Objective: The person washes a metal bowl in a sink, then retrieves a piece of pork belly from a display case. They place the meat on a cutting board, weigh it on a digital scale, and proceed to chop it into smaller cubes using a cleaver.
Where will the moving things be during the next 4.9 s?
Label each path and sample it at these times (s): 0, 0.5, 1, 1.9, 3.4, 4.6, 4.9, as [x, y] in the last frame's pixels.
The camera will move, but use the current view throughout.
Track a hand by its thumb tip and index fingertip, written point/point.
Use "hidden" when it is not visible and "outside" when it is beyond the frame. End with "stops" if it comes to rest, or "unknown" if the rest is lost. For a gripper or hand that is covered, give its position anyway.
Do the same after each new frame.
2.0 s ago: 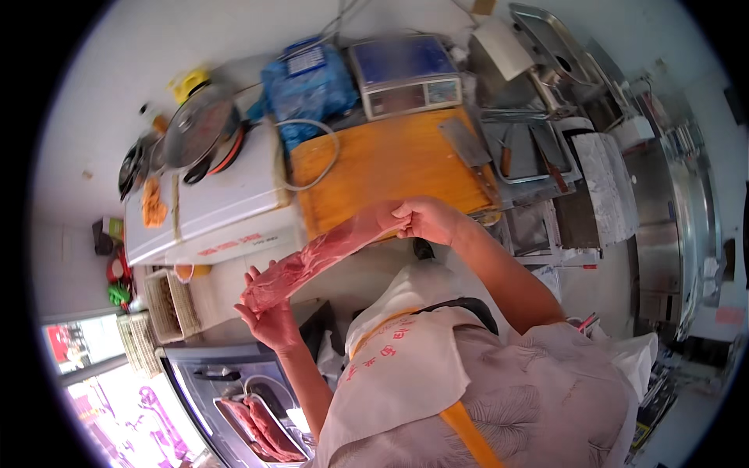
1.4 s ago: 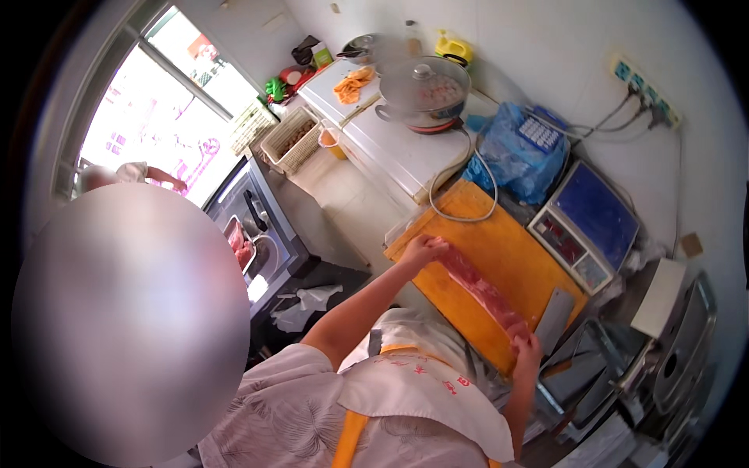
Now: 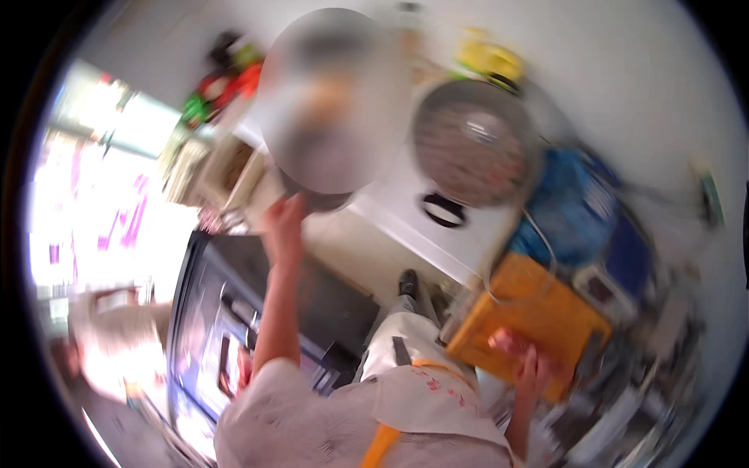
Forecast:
round stainless steel bowl: [318, 175] [630, 373] [604, 448] outside outside outside outside
white paper tissue: hidden hidden hidden hidden [319, 455] outside outside
left hand: [294, 197]/[296, 215] [558, 333]/[544, 336] [565, 417]/[572, 405] outside outside outside outside
right hand: [525, 354]/[534, 346] [582, 369]/[570, 371] [568, 432]/[562, 430] outside [316, 455]/[313, 452] outside outside

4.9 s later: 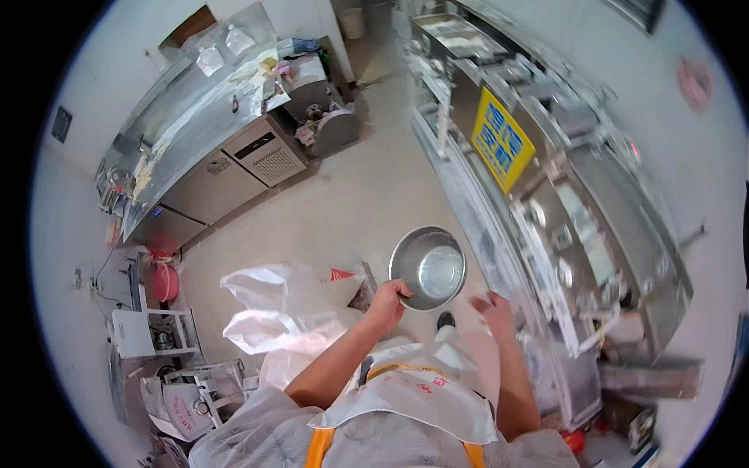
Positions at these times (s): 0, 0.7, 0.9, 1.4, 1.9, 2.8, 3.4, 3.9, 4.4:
round stainless steel bowl: [427, 268] [382, 52] [379, 30] outside outside outside stops
white paper tissue: [455, 350] [385, 68] hidden hidden hidden hidden outside stops
left hand: [404, 293]/[401, 293] [374, 63]/[382, 62] [370, 39]/[373, 38] [388, 2]/[389, 5] outside outside stops
right hand: [475, 304]/[478, 304] [387, 61]/[391, 56] [396, 24]/[397, 25] outside outside outside stops

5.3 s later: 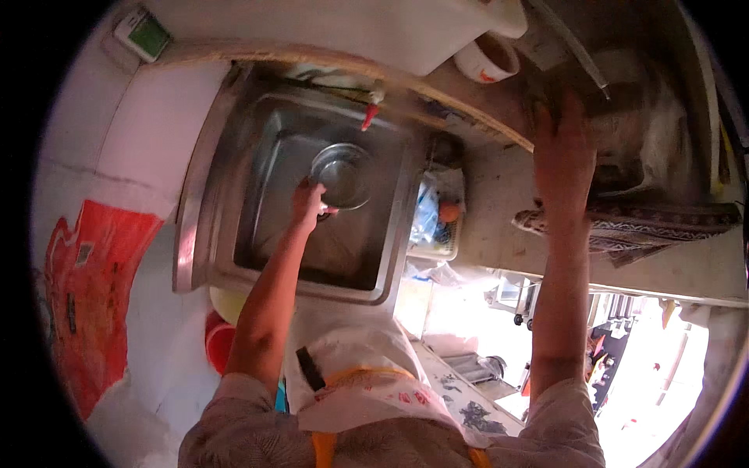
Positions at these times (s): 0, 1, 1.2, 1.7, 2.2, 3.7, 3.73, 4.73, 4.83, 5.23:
round stainless steel bowl: [342, 177] [330, 212] [327, 209] [321, 206] [321, 213] [321, 209] [321, 209] [337, 202] [332, 201] [328, 210]
white paper tissue: [328, 211] hidden hidden hidden hidden hidden hidden [324, 232] [320, 229] hidden
yellow-green scouring sponge: hidden [339, 206] [337, 204] [331, 200] [326, 196] [333, 200] [337, 205] [320, 195] [323, 195] [333, 198]
left hand: [323, 184]/[323, 175] [304, 213]/[307, 197] [302, 213]/[302, 199] [315, 208]/[308, 202] [303, 224]/[297, 208] [297, 214]/[299, 201] [298, 214]/[299, 201] [309, 200]/[316, 199] [305, 195]/[314, 197] [303, 203]/[306, 196]
right hand: [551, 119]/[562, 89] [369, 216]/[345, 210] [346, 250]/[333, 242] [343, 238]/[338, 236] [344, 208]/[337, 207] [349, 204]/[338, 203] [353, 212]/[340, 212] [316, 204]/[312, 200] [315, 214]/[311, 212] [351, 206]/[340, 207]

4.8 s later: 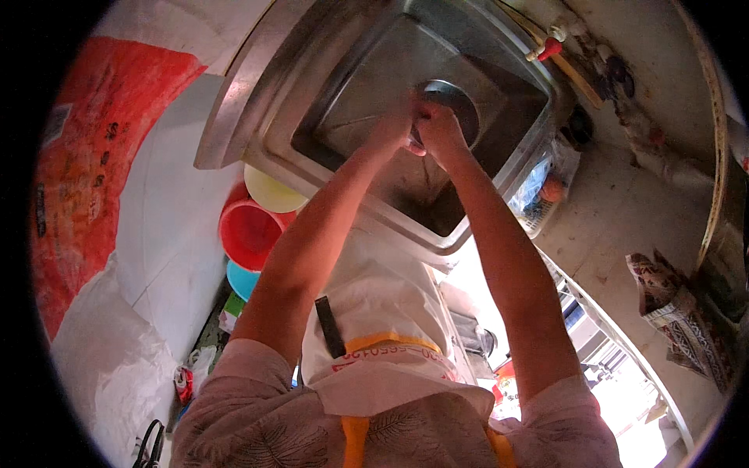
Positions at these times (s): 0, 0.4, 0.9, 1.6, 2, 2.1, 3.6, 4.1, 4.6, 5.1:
round stainless steel bowl: [444, 116] [434, 123] [431, 119] [426, 111] [413, 91] [408, 77] [363, 79] [398, 102] [520, 225] [529, 347]
white paper tissue: [415, 142] hidden hidden hidden hidden hidden hidden hidden [470, 258] [534, 342]
yellow-green scouring sponge: [434, 104] [447, 112] [436, 123] [419, 141] [498, 135] [503, 139] hidden hidden hidden hidden
left hand: [416, 95]/[421, 101] [409, 103]/[411, 96] [404, 104]/[405, 93] [397, 99]/[392, 91] [379, 92]/[390, 51] [369, 87]/[392, 42] [321, 93]/[326, 57] [378, 113]/[377, 101] [490, 222]/[496, 218] [544, 337]/[547, 320]
right hand: [417, 121]/[411, 117] [465, 133]/[450, 127] [444, 176]/[432, 152] [409, 152]/[415, 135] [508, 132]/[501, 120] [520, 127]/[514, 120] [493, 154]/[494, 145] [709, 233]/[723, 236] [473, 267]/[473, 263] [534, 349]/[541, 344]

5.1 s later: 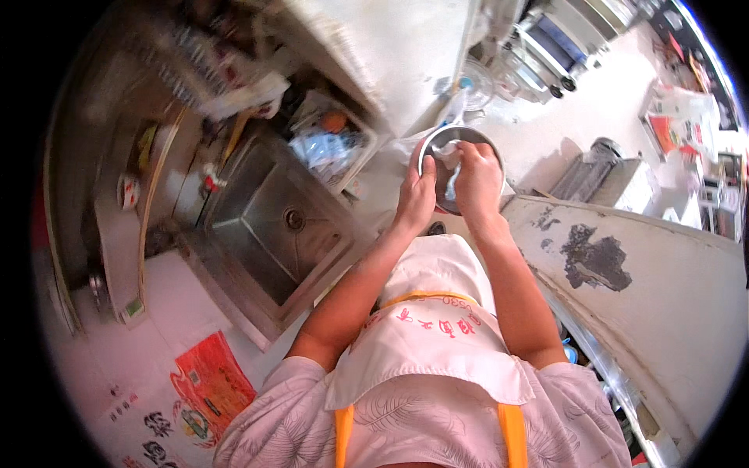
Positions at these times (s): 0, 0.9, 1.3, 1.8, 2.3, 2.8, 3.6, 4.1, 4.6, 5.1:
round stainless steel bowl: [459, 170] [616, 77] [659, 71] [673, 74] [687, 56] [692, 42] hidden hidden hidden hidden
white paper tissue: [449, 164] [619, 92] [652, 81] [678, 75] [692, 55] hidden hidden hidden hidden hidden
left hand: [428, 158]/[426, 143] [609, 54]/[608, 51] [655, 51]/[652, 49] [674, 61]/[670, 64] [681, 44]/[680, 43] unknown
right hand: [466, 161]/[462, 148] [596, 79]/[595, 78] [655, 86]/[651, 80] [679, 81]/[677, 75] [691, 58]/[690, 55] [693, 45]/[692, 42] unknown

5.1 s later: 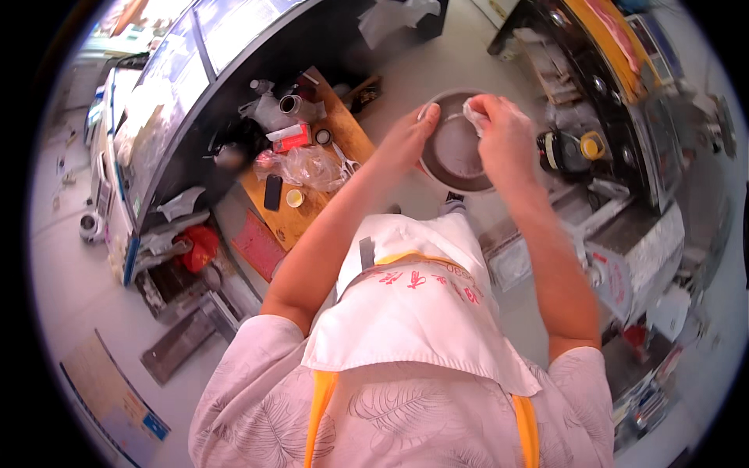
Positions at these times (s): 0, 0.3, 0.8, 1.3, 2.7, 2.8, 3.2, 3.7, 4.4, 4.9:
round stainless steel bowl: [463, 142] [469, 98] [455, 104] [421, 147] [380, 295] [378, 292] [386, 220] [393, 102] outside outside
white paper tissue: [473, 115] [459, 129] [449, 153] [439, 176] [353, 268] [357, 261] [428, 162] [493, 51] outside hidden
left hand: [436, 109]/[451, 117] [433, 73]/[440, 74] [416, 91]/[410, 83] [377, 160]/[382, 155] [377, 314]/[388, 307] [371, 312]/[380, 305] [371, 232]/[377, 230] [381, 105]/[387, 113] outside outside
right hand: [478, 127]/[471, 115] [465, 117]/[452, 114] [461, 122]/[453, 122] [444, 161]/[431, 169] [350, 263]/[347, 264] [352, 257]/[350, 257] [427, 156]/[422, 154] [496, 49]/[488, 45] outside outside

